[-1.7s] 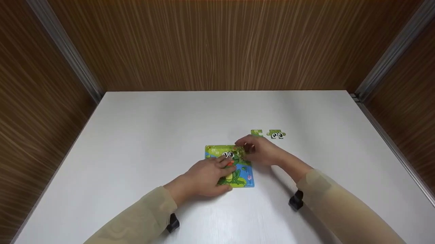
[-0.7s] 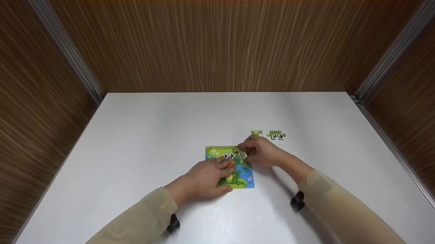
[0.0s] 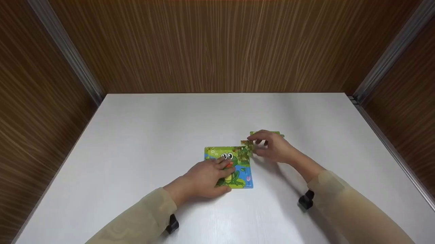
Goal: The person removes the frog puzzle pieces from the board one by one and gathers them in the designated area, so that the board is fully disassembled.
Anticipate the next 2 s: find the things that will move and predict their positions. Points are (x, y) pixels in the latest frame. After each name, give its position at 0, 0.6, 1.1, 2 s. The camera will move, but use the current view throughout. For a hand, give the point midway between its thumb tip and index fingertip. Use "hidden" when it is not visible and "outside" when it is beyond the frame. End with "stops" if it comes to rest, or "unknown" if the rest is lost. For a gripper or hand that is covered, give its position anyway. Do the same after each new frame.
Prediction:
green and brown corner puzzle piece: (247, 146) (282, 130) (295, 129) (294, 135)
right hand: (255, 144) (290, 128) (303, 126) (300, 133)

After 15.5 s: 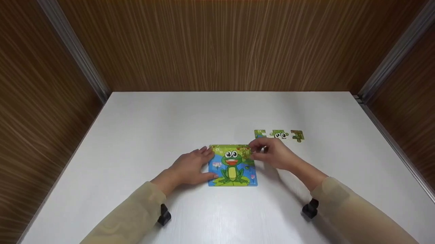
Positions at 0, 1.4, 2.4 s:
right hand: (253, 151) (237, 159) (237, 159)

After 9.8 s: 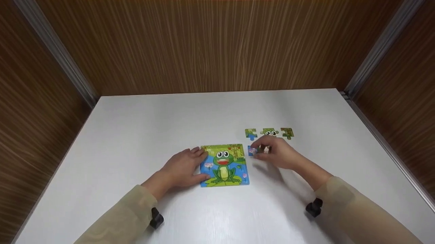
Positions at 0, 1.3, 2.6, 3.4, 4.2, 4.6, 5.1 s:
left hand: (212, 163) (235, 183) stops
right hand: (257, 151) (240, 161) (241, 161) (242, 161) (241, 162) (241, 161) (249, 153)

